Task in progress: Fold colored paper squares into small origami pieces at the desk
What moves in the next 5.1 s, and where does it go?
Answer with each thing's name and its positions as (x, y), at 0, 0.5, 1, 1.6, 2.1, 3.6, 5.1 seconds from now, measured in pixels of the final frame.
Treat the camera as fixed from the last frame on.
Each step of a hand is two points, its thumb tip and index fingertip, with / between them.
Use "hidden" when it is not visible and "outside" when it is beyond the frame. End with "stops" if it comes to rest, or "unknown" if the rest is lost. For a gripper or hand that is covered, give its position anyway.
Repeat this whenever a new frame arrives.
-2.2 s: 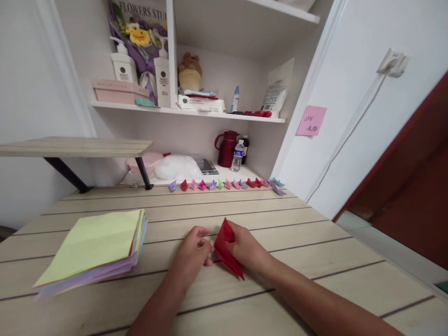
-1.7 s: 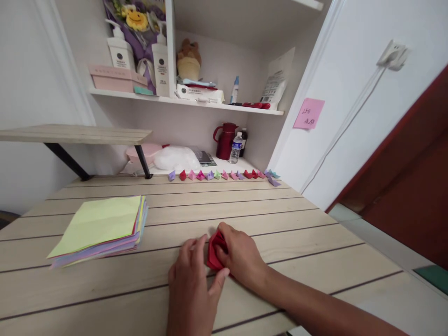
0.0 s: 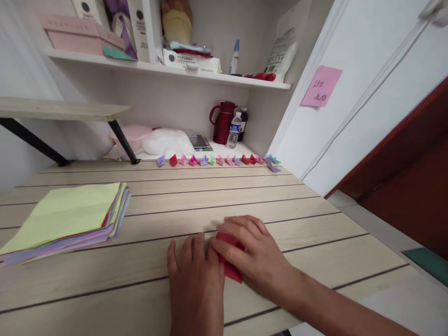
red origami paper: (230, 257) (228, 263) (233, 263) (234, 311) (240, 335) (220, 263) (214, 225)
left hand: (208, 258)/(217, 243) (208, 272)/(213, 244) (223, 286)/(231, 256) (213, 331)/(227, 296) outside/(234, 315) (204, 258)/(212, 250) (205, 237)/(210, 221)
right hand: (232, 249)/(213, 245) (240, 263)/(228, 261) (251, 288)/(235, 258) outside/(233, 302) outside/(243, 330) (226, 253)/(224, 254) (221, 238)/(210, 219)

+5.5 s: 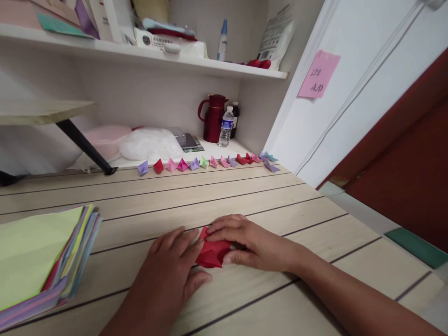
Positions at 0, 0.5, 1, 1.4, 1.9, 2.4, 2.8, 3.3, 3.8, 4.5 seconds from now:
red origami paper: (212, 250) (213, 251) (211, 250) (212, 249) (216, 249) (210, 260) outside outside (222, 328) outside
left hand: (207, 275)/(206, 242) (202, 251)/(206, 243) (193, 247)/(202, 245) (191, 251)/(200, 231) (196, 255)/(212, 246) (198, 284)/(212, 251) outside outside/(213, 318) (213, 326)/(224, 273) outside
right hand: (222, 267)/(205, 242) (217, 267)/(207, 247) (210, 245)/(208, 239) (213, 245)/(210, 224) (223, 237)/(211, 215) outside/(211, 252) outside outside (275, 327)/(256, 331) outside

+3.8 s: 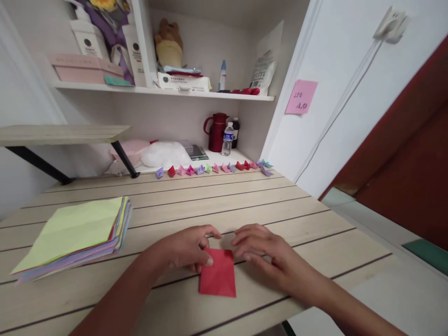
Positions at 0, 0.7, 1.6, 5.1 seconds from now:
red origami paper: (218, 273) (223, 299) (228, 325) (213, 267)
left hand: (211, 267)/(221, 244) outside/(213, 297) outside/(213, 331) (202, 267)/(203, 271)
right hand: (246, 258)/(235, 261) outside/(223, 287) outside/(235, 316) (218, 256)/(219, 261)

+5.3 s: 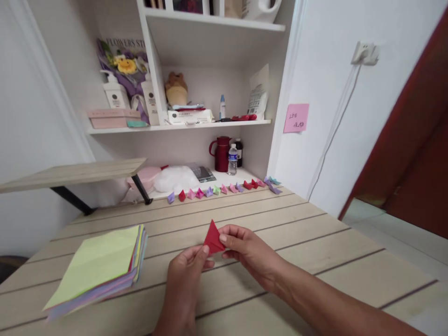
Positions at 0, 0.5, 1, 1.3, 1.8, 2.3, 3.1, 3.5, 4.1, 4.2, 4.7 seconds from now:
red origami paper: (214, 240) (218, 219) (218, 220) (222, 224) (224, 228) (225, 233) (217, 231) (208, 226) (219, 226) stops
left hand: (211, 245)/(210, 249) (215, 225)/(213, 230) (216, 227)/(217, 235) (214, 224)/(219, 236) (220, 229)/(221, 231) (224, 231)/(224, 232) (218, 238)/(214, 243) (211, 236)/(209, 238) (214, 233)/(218, 237) (214, 232)/(219, 235) (215, 235)/(215, 218)
right hand: (218, 236)/(219, 239) (224, 210)/(220, 217) (221, 219)/(222, 223) (223, 220)/(224, 225) (225, 222)/(226, 227) (226, 227)/(226, 232) (222, 224)/(224, 217) (215, 235)/(213, 227) (222, 232)/(222, 231) (222, 232)/(222, 232) (224, 229)/(225, 232)

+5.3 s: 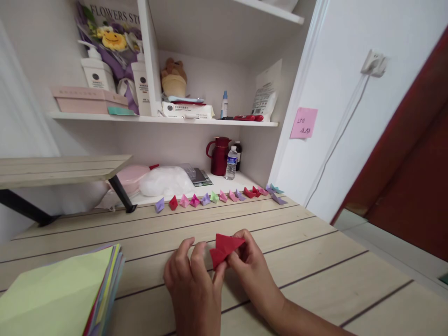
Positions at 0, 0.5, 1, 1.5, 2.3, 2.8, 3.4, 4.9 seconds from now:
red origami paper: (225, 248) (229, 249) (230, 248) (224, 242) (220, 252) (224, 257) (223, 259) (225, 247)
left hand: (213, 257)/(203, 245) (218, 258)/(220, 246) (218, 261)/(225, 255) (219, 257)/(221, 254) (213, 260)/(218, 263) (213, 262)/(219, 250) (209, 264)/(218, 253) (218, 259)/(201, 233)
right hand: (227, 250)/(233, 249) (229, 259)/(235, 256) (229, 255)/(234, 257) (228, 247)/(230, 249) (223, 257)/(225, 258) (227, 260)/(224, 257) (227, 261)/(226, 260) (228, 249)/(228, 245)

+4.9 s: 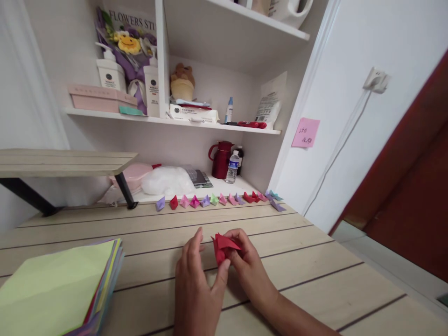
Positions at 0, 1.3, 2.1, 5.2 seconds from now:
red origami paper: (223, 247) (226, 264) (225, 258) outside
left hand: (216, 258)/(201, 232) (213, 252)/(212, 251) (209, 267)/(217, 253) unknown
right hand: (226, 249)/(226, 246) (224, 261)/(227, 261) (232, 259)/(226, 256) outside

